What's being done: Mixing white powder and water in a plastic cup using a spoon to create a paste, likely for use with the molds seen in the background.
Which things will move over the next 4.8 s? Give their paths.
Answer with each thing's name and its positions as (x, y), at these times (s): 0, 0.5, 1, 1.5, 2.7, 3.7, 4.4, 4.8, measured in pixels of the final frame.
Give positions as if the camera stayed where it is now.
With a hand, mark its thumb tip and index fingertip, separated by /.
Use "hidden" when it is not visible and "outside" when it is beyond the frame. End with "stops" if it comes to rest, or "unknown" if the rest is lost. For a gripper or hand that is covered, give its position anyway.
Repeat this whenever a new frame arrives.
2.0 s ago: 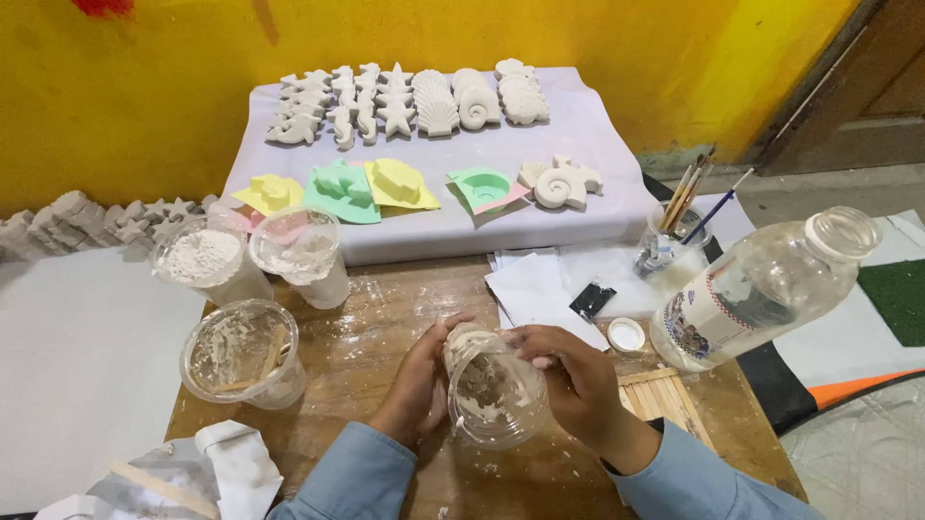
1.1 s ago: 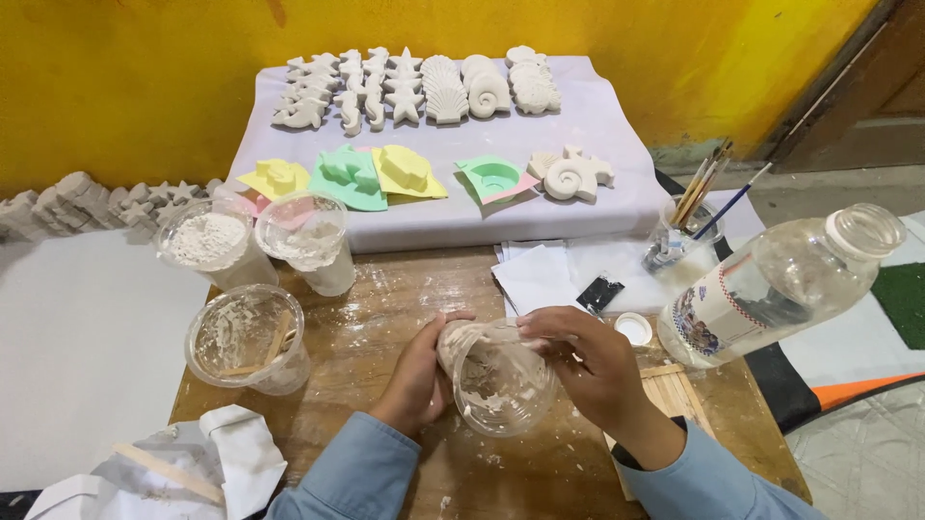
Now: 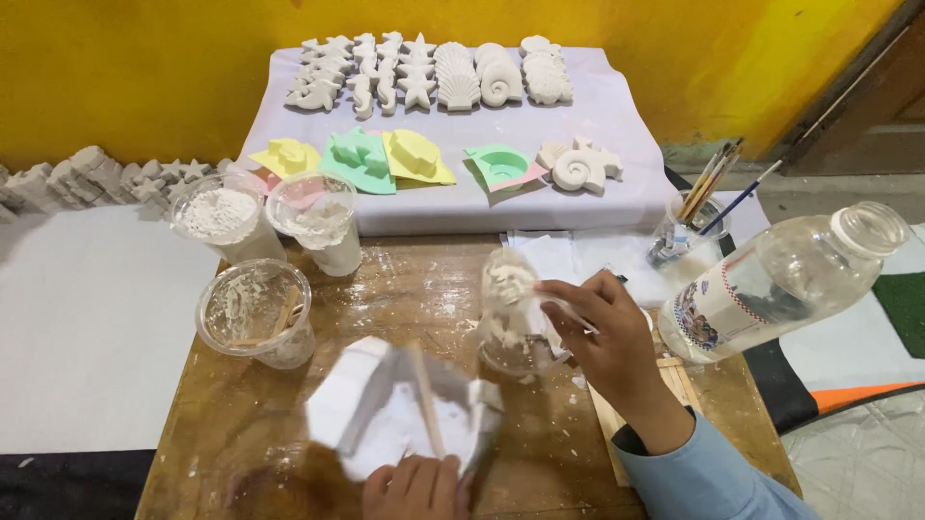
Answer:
clear plastic cup with plaster residue: (510, 311) (502, 274) (465, 286) (468, 293) (492, 328) (512, 322) (502, 329) (456, 299)
clear plastic spoon: (555, 303) (562, 304) (569, 305) (574, 332) (559, 318) (569, 305) (560, 309) (555, 311)
folded white paper bowl: (405, 416) (475, 352) stops
left hand: (460, 464)/(450, 462) (452, 276)/(451, 266) (459, 224)/(453, 228) (477, 272)/(435, 226) (530, 349)/(490, 308) (528, 361)/(502, 251) (516, 341)/(498, 264) (404, 260)/(405, 224)
right hand: (547, 316)/(540, 288) (538, 322)/(512, 321) (498, 366)/(478, 354) (577, 313)/(565, 337) (549, 299)/(543, 324) (562, 290)/(553, 315) (560, 289)/(551, 314) (567, 278)/(555, 306)

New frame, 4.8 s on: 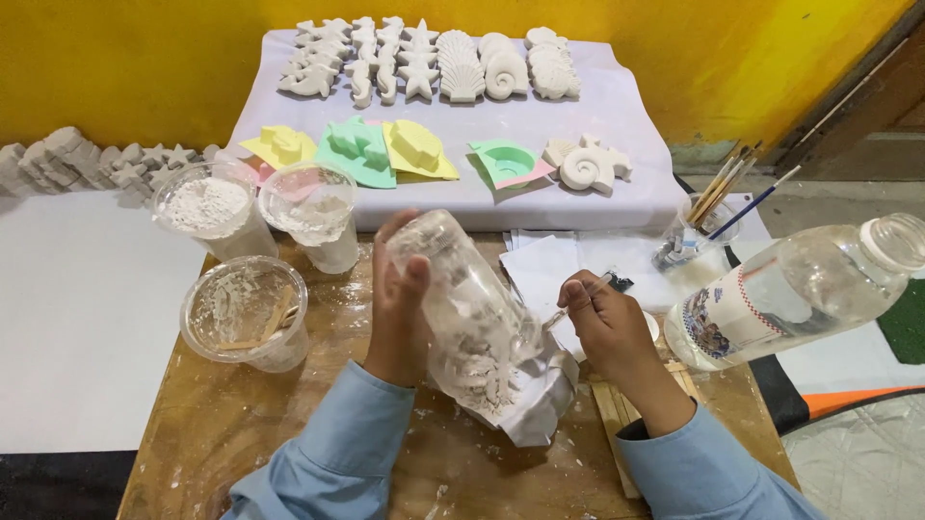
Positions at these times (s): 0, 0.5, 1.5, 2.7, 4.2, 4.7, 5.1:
clear plastic cup with plaster residue: (462, 300) (412, 265) (460, 263) (424, 232) (432, 214) stops
clear plastic spoon: (562, 313) (555, 306) (553, 308) (571, 302) (460, 310) (439, 302) (456, 312)
wooden craft stick: hidden (505, 347) (505, 347) (505, 347) hidden (534, 340) (527, 332)
left hand: (409, 259)/(407, 218) (362, 234)/(408, 229) (399, 264)/(402, 226) (421, 278)/(395, 242) (475, 310)/(470, 312) (457, 301)/(454, 309) (472, 308)/(488, 325)
right hand: (577, 279)/(561, 308) (539, 313)/(537, 288) (533, 325)/(529, 314) (592, 270)/(574, 286) (531, 349)/(518, 333) (552, 348)/(531, 328) (552, 349)/(534, 325)

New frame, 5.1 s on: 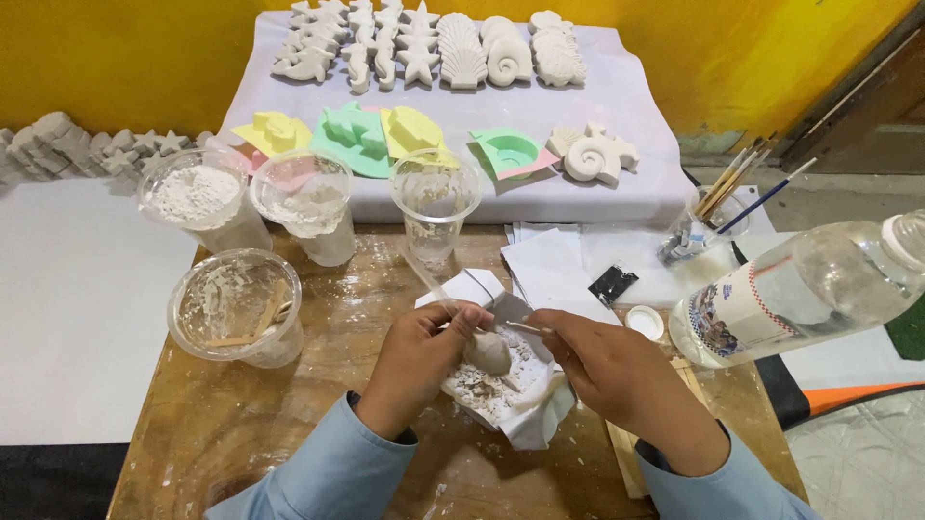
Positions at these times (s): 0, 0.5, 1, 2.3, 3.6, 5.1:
clear plastic spoon: (457, 309) (465, 320) (460, 314) (429, 293) (472, 316) (445, 300)
wooden craft stick: (529, 329) (499, 334) (489, 339) (487, 356) hidden (499, 357)
left hand: (473, 305)/(489, 323) (483, 314)/(496, 346) (476, 309)/(487, 340) (445, 284)/(460, 316) (485, 313)/(468, 343) (459, 284)/(479, 319)
right hand: (555, 348)/(536, 323) (522, 329)/(500, 335) (519, 331)/(498, 343) (514, 337)/(499, 349) (519, 340)/(515, 359) (522, 333)/(509, 338)

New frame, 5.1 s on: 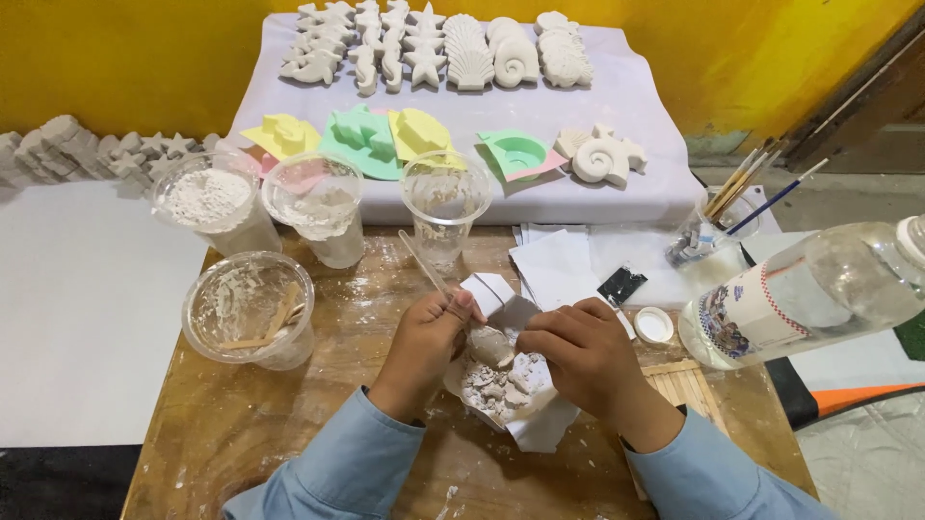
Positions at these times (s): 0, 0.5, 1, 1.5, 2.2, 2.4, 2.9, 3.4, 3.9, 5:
clear plastic spoon: (455, 300) (443, 293) (438, 300) (439, 296) (454, 313) (446, 312) (436, 305) (444, 311) (467, 326) (438, 309)
wooden craft stick: (509, 358) (504, 353) (506, 348) (507, 342) (528, 322) (527, 327) (509, 346) (512, 348) (514, 349) (494, 350)
left hand: (469, 284)/(489, 320) (451, 279)/(472, 309) (446, 275)/(468, 307) (449, 279)/(470, 309) (475, 308)/(482, 317) (465, 308)/(475, 316) (447, 297)/(459, 317) (455, 302)/(466, 324) (479, 321)/(489, 343) (447, 302)/(460, 321)
right hand: (531, 333)/(519, 338) (526, 334)/(517, 339) (524, 340)/(516, 346) (534, 335)/(522, 334) (548, 338)/(544, 323) (548, 342)/(544, 332) (530, 359)/(522, 347) (537, 359)/(528, 347) (533, 361)/(526, 358) (520, 365)/(508, 354)

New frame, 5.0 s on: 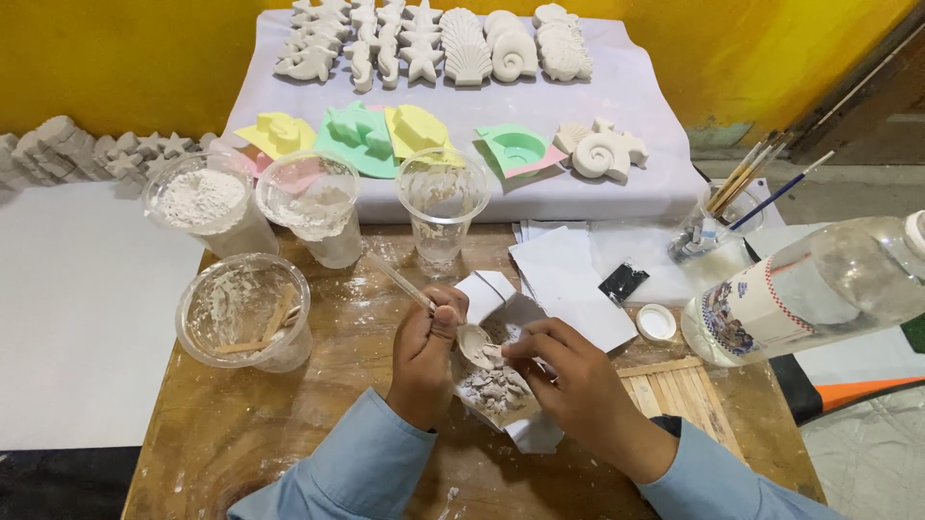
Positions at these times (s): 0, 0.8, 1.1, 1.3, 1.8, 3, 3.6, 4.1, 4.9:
clear plastic spoon: (437, 311) (429, 315) (440, 320) (433, 312) (443, 317) (456, 327) (445, 311) (438, 309) (452, 315)
left hand: (445, 304)/(459, 322) (436, 310)/(452, 324) (444, 309)/(462, 326) (439, 307)/(458, 324) (452, 314)/(468, 338) (461, 318)/(476, 335) (452, 301)/(467, 318) (448, 303)/(465, 323) (463, 311)/(477, 335)
right hand: (521, 366)/(509, 355) (508, 374)/(507, 365) (512, 373)/(506, 362) (511, 382)/(507, 376) (518, 385)/(511, 378) (520, 376)/(516, 369) (529, 363)/(524, 357) (526, 370)/(520, 361) (528, 354)/(517, 356)

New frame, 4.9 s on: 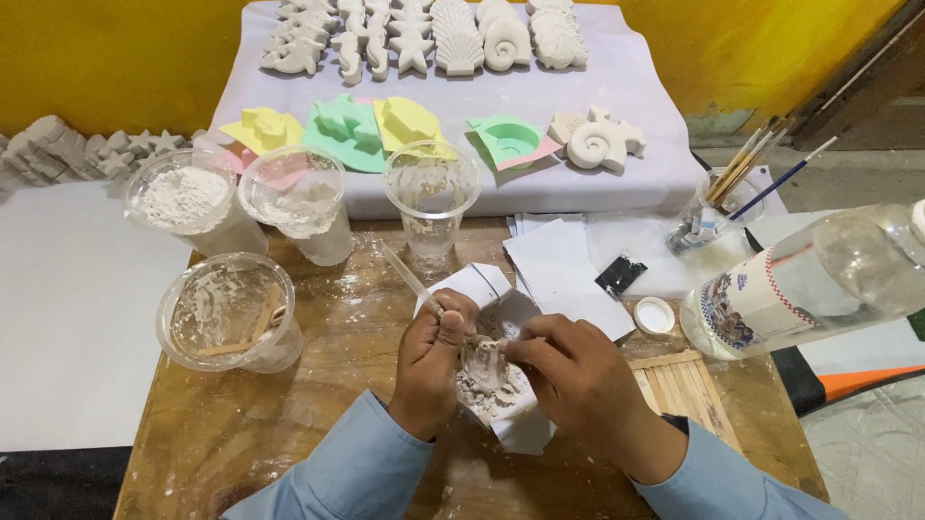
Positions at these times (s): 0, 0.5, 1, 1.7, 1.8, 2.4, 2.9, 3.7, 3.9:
clear plastic spoon: (441, 313) (438, 310) (441, 307) (412, 292) (417, 296) (415, 296) (448, 312) (458, 312) (448, 310)
wooden craft stick: (493, 347) (492, 372) (496, 356) (509, 337) (507, 342) (508, 346) (502, 361) (487, 348) hidden
left hand: (451, 309)/(467, 334) (451, 308)/(465, 334) (453, 307)/(465, 332) (428, 282)/(432, 300) (426, 283)/(433, 301) (426, 281)/(432, 297) (471, 301)/(467, 322) (483, 309)/(470, 340) (475, 303)/(467, 326)
right hand: (520, 352)/(508, 355) (511, 360)/(515, 377) (532, 339)/(517, 363) (525, 345)/(527, 352) (517, 348)/(525, 361) (522, 352)/(529, 363) (526, 333)/(516, 356) (517, 337)/(502, 357) (519, 345)/(500, 367)

